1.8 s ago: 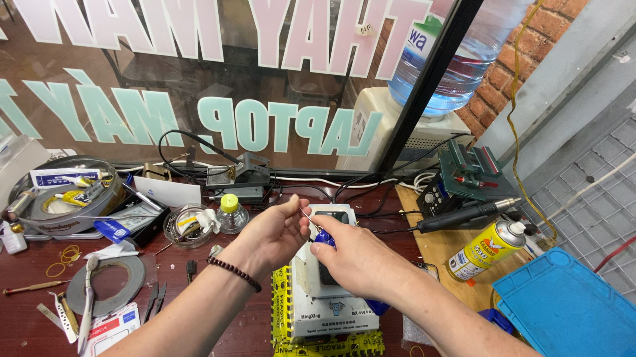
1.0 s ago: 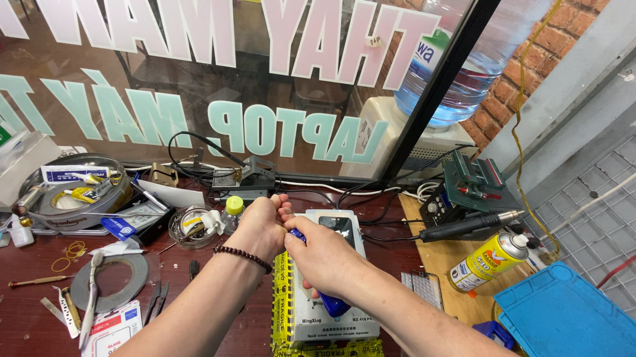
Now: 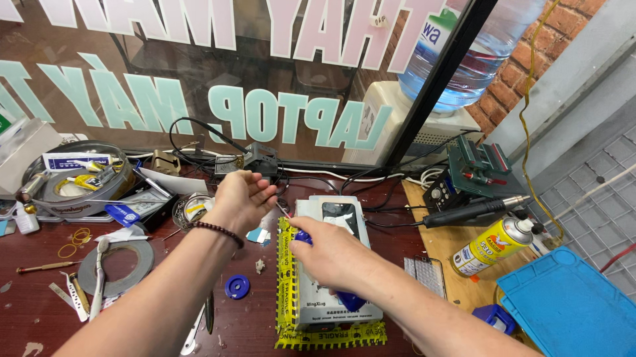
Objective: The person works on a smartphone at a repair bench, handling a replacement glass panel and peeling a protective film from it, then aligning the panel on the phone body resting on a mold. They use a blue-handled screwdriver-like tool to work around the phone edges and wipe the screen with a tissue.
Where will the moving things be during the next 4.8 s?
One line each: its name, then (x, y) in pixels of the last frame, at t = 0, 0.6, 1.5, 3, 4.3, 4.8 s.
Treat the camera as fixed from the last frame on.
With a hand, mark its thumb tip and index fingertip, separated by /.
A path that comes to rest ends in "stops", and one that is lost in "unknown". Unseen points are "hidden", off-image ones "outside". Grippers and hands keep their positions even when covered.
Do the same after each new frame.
blue-handled tool with thin metal rod: (318, 258) (408, 257) (432, 278) (385, 275) (384, 266) (378, 265)
left hand: (253, 176)/(260, 178) (249, 269)/(249, 266) (255, 266)/(252, 262) (346, 281)/(331, 246) stops
right hand: (292, 245)/(294, 223) (376, 230)/(376, 213) (404, 253)/(409, 236) (365, 274)/(351, 245) (363, 263)/(351, 238) (360, 263)/(344, 236)

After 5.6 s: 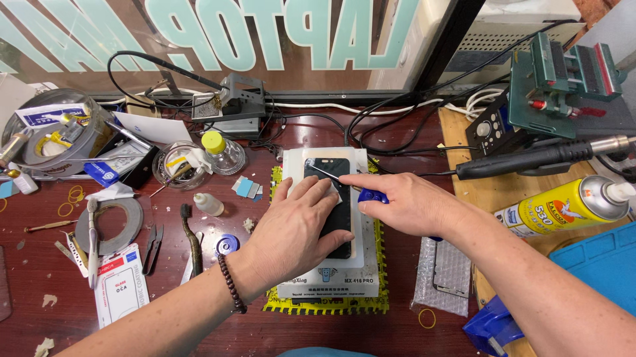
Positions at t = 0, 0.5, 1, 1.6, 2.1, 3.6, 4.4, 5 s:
blue-handled tool with thin metal rod: (386, 202) (381, 198) (380, 202) (396, 214) (402, 218) (406, 213) (405, 253) (423, 214)
translucent silicone mat: (329, 208) (329, 208) (329, 208) (329, 208) (329, 208) (329, 208) (342, 195) (343, 200)
left hand: (347, 240)/(332, 197) (346, 240)/(331, 197) (346, 239)/(330, 197) (348, 237)/(332, 194) (349, 236)/(333, 195) (360, 223)/(340, 197) (314, 142)/(310, 151) (294, 164)/(295, 171)
right hand: (361, 209)/(340, 176) (359, 205)/(336, 174) (358, 205)/(342, 174) (369, 209)/(359, 176) (373, 211)/(365, 178) (380, 202)/(379, 167) (374, 240)/(385, 209) (397, 208)/(408, 176)

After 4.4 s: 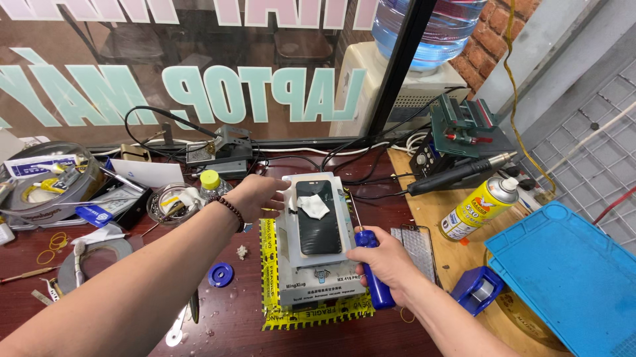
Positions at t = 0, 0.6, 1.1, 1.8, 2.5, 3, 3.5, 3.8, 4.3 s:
blue-handled tool with thin metal rod: (373, 263) (382, 231) (374, 204) (371, 224) (360, 182) (382, 245) (357, 218) (331, 192) (339, 196)
black smartphone screen: (318, 217) (321, 217) (310, 216) (305, 226) (303, 206) (309, 210) stops
translucent silicone mat: (318, 219) (320, 221) (308, 220) (304, 233) (304, 211) (311, 214) stops
crumpled white tissue: (313, 206) (311, 211) (301, 215) (298, 229) (304, 206) (323, 217) (315, 213) (320, 215) (308, 213)
left hand: (289, 183)/(286, 191) (274, 202)/(274, 207) (286, 195)/(284, 194) (267, 237)/(272, 234) (298, 223)/(286, 208) (311, 206)/(307, 205) (299, 224)/(290, 208) (306, 227)/(308, 221) (297, 226)/(294, 226)
right hand: (347, 254)/(352, 231) (361, 228)/(366, 204) (354, 203)/(358, 179) (353, 219)/(356, 196) (334, 166)/(339, 161) (360, 226)/(352, 211) (327, 220)/(330, 192) (314, 206)/(324, 170) (317, 210)/(330, 172)

